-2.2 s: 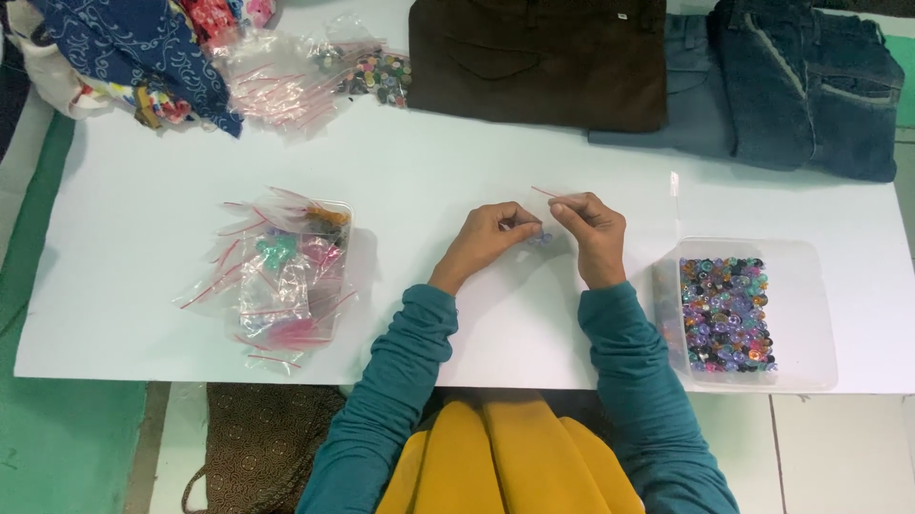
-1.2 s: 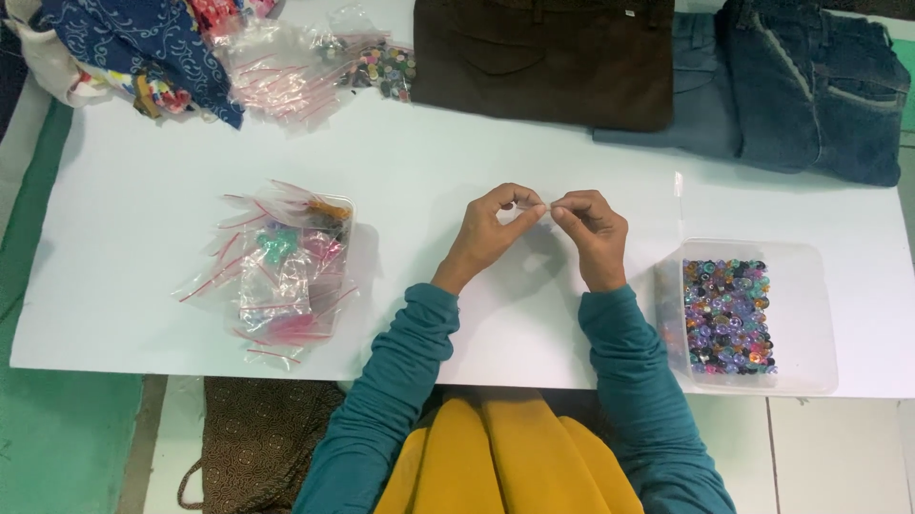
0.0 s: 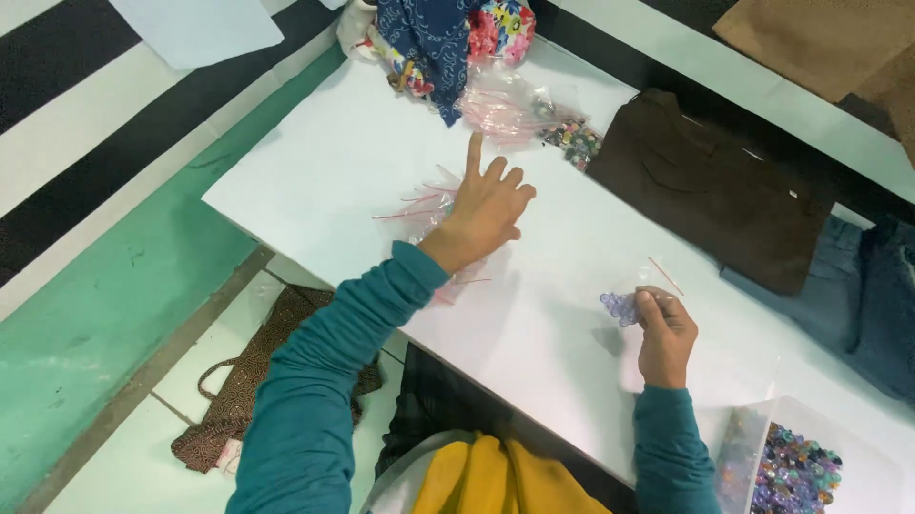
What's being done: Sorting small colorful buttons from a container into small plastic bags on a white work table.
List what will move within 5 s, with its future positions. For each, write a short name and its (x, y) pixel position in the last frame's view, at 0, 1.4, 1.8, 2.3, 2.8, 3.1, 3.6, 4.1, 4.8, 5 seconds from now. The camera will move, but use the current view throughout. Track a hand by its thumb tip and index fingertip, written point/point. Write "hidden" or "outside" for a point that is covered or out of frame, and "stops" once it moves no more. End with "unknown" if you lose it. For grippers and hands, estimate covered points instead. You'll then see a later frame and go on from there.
small zip bag of purple buttons: (635, 296) (488, 219) (484, 215) (488, 203) stops
small stack of empty zip bags: hidden hidden hidden hidden hidden hidden (506, 114) (549, 113) (624, 308) (602, 304)
left hand: (511, 230)/(526, 194) (471, 235)/(477, 215) (472, 229)/(476, 206) (452, 148)/(454, 135) (480, 107)/(485, 95) (487, 109)/(493, 99) (481, 115)/(489, 101) (477, 108)/(486, 90) (629, 304)/(624, 298) (616, 290)/(610, 283)
right hand: (641, 294)/(638, 299) (513, 223)/(493, 188) (509, 225)/(490, 188) (548, 178)/(532, 159) (506, 102)/(506, 78) (509, 103)/(502, 100) (509, 114)/(507, 99) (552, 101)/(557, 93) (646, 312)/(642, 306) (733, 348)/(728, 327)

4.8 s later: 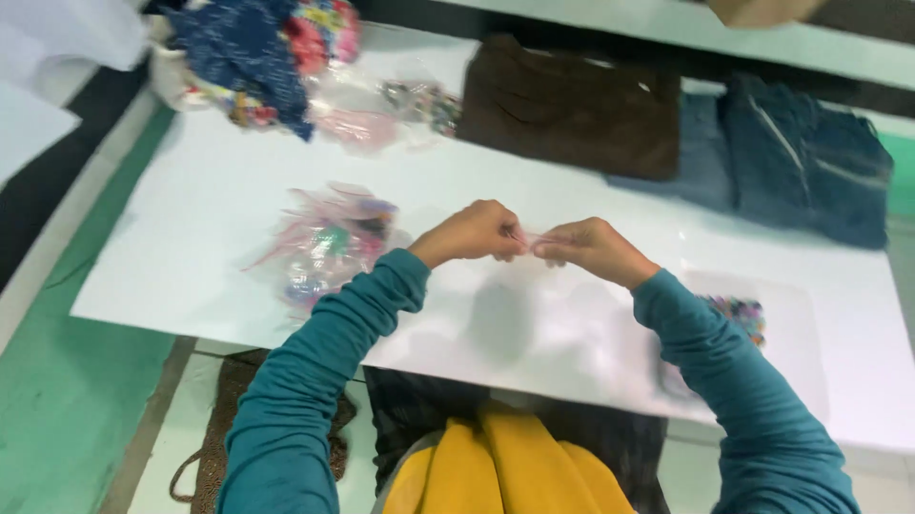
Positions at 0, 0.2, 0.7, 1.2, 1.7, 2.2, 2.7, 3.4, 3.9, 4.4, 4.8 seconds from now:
small stack of empty zip bags: (520, 257) (511, 259) (496, 234) stops
purple button: hidden hidden hidden hidden (703, 306) (572, 288) (578, 290) (586, 292) stops
purple button: hidden hidden hidden hidden hidden (577, 300) (588, 292) (610, 242) stops
purple button: hidden hidden hidden hidden hidden hidden hidden hidden hidden (722, 324) (645, 325)
left hand: (522, 252)/(519, 247) (516, 242)/(511, 237) (637, 277)/(656, 264) (700, 348)/(702, 345) (692, 315)/(693, 299) (568, 294)/(567, 285) (608, 275)/(609, 263) (701, 313)/(700, 318) (692, 314)/(691, 314) (706, 311)/(714, 306) (607, 299)/(605, 296)
right hand: (536, 255)/(534, 250) (619, 257)/(612, 239) (761, 350)/(750, 334) (733, 370)/(728, 360) (736, 344)/(737, 339) (594, 299)/(593, 294) (608, 294)/(608, 287) (736, 346)/(732, 336) (702, 349)/(703, 350) (736, 321)/(727, 319) (654, 325)/(647, 317)

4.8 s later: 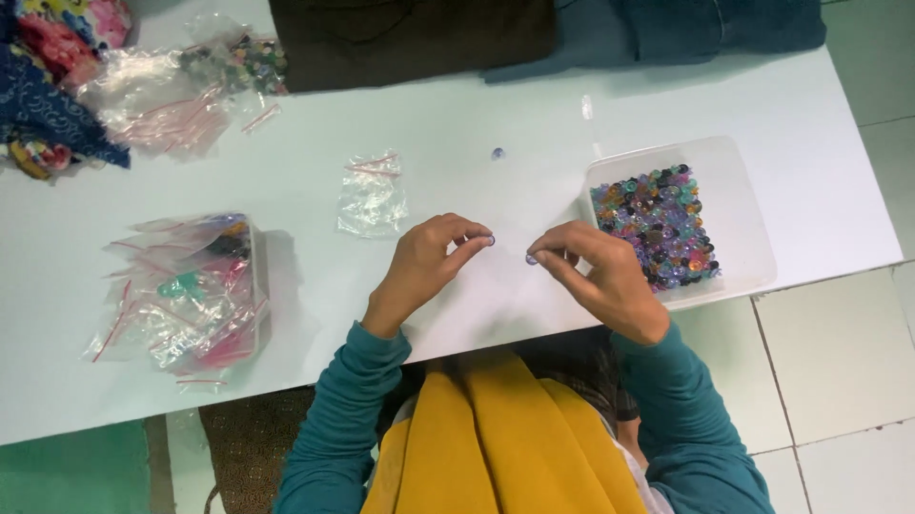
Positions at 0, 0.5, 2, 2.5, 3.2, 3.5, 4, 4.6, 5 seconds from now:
purple button: (489, 240) (470, 236) stops
purple button: (532, 258) (487, 215) (484, 238) stops
purple button: hidden hidden hidden hidden (507, 264) (482, 247) stops
left hand: (487, 242)/(488, 236) (465, 245)/(467, 234) (621, 228)/(623, 235) (625, 218)/(626, 220) (461, 246)/(459, 242) (457, 247)/(458, 240) (596, 243)/(605, 240) (618, 232)/(613, 235) (618, 228)/(618, 226)
right hand: (539, 257)/(530, 250) (495, 214)/(488, 205) (650, 253)/(646, 247) (653, 245)/(650, 244) (517, 262)/(513, 257) (492, 253)/(487, 243) (645, 260)/(647, 249) (640, 263)/(638, 255) (643, 255)/(640, 250)

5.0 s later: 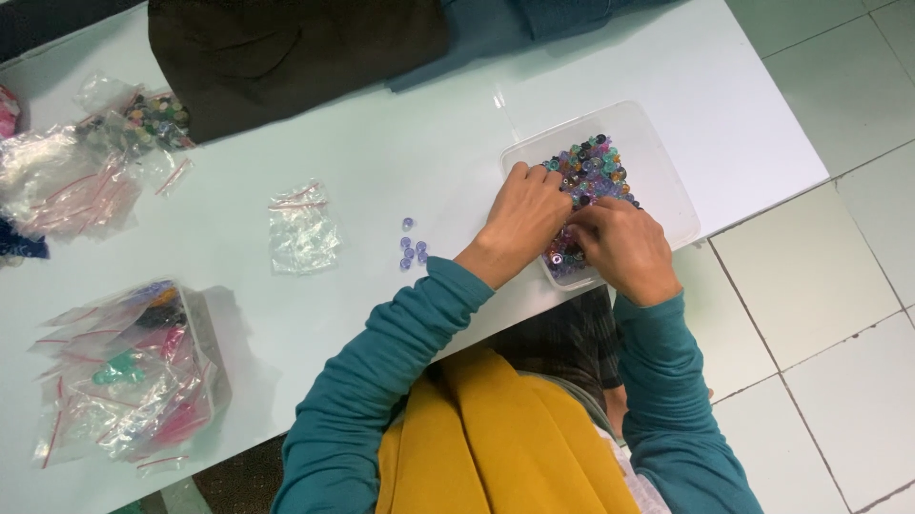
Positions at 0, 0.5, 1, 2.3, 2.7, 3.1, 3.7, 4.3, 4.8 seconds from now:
purple button: hidden (427, 255) (403, 252) (393, 258) stops
purple button: hidden (510, 253) (421, 242) (408, 231) stops
left hand: (548, 208)/(548, 206) (416, 264)/(416, 253) (396, 261)/(392, 251) (550, 219)/(553, 221) (544, 217)/(546, 217) (540, 220)/(543, 216) (542, 213)/(544, 206) (411, 269)/(411, 264) (408, 264)/(409, 256)
right hand: (575, 229)/(572, 226) (506, 256)/(502, 248) (422, 245)/(417, 234) (566, 248)/(572, 246) (557, 245)/(570, 246) (553, 246)/(570, 249) (551, 233)/(561, 233) (444, 285)/(437, 273) (443, 276)/(435, 261)

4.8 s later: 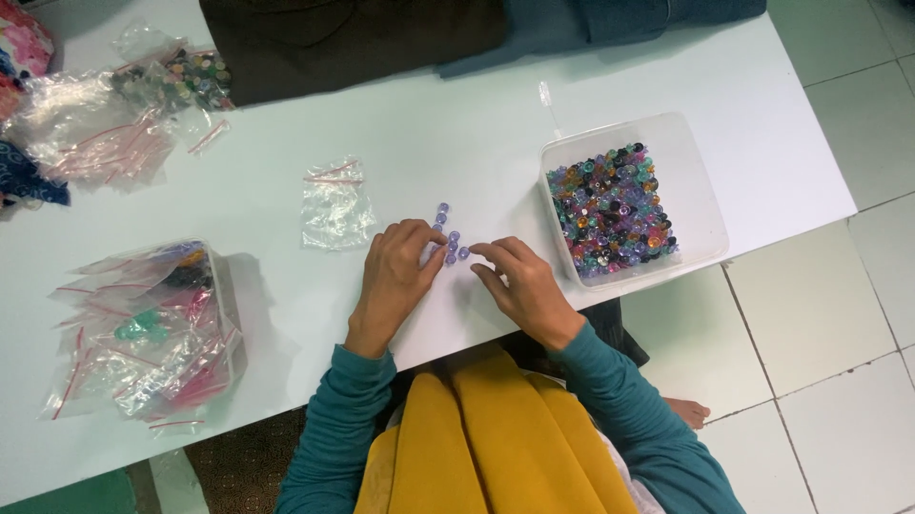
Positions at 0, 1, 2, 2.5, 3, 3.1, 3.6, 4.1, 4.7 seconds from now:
purple button: hidden hidden hidden (596, 202) (451, 236) (448, 236) hidden hidden hidden
left hand: (441, 250)/(443, 242) (573, 222)/(569, 214) (579, 213)/(581, 215) (572, 222)/(572, 214) (440, 244)/(443, 234) (436, 242)/(439, 231) (330, 202)/(300, 189) (314, 199)/(305, 181) (327, 194)/(317, 190)
right hand: (476, 265)/(470, 250) (582, 223)/(577, 218) (603, 204)/(602, 196) (602, 202)/(598, 188) (460, 237)/(452, 228) (454, 233)/(446, 223) (400, 180)/(392, 173) (433, 149)/(427, 145) (453, 158)/(446, 154)

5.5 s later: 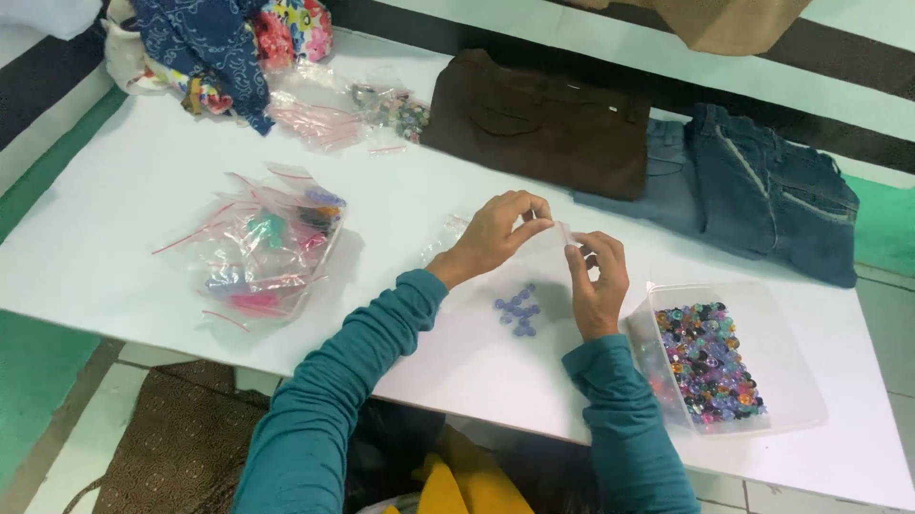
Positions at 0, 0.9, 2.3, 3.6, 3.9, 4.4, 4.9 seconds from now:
small clear zip bag with red seal: (562, 237) (540, 245) (511, 227) (507, 218) (508, 225) (517, 234) (526, 252)
purple button: hidden hidden hidden hidden (524, 276) (542, 261) (560, 238)
left hand: (552, 223)/(548, 218) (534, 243)/(532, 238) (528, 252)/(530, 210) (522, 239)/(522, 200) (524, 246)/(524, 205) (531, 258)/(533, 215) (542, 276)/(548, 234)
right hand: (571, 245)/(575, 234) (529, 252)/(540, 239) (529, 292)/(524, 281) (510, 296)/(508, 287) (524, 277)/(524, 266) (542, 262)/(543, 253) (581, 241)/(579, 231)

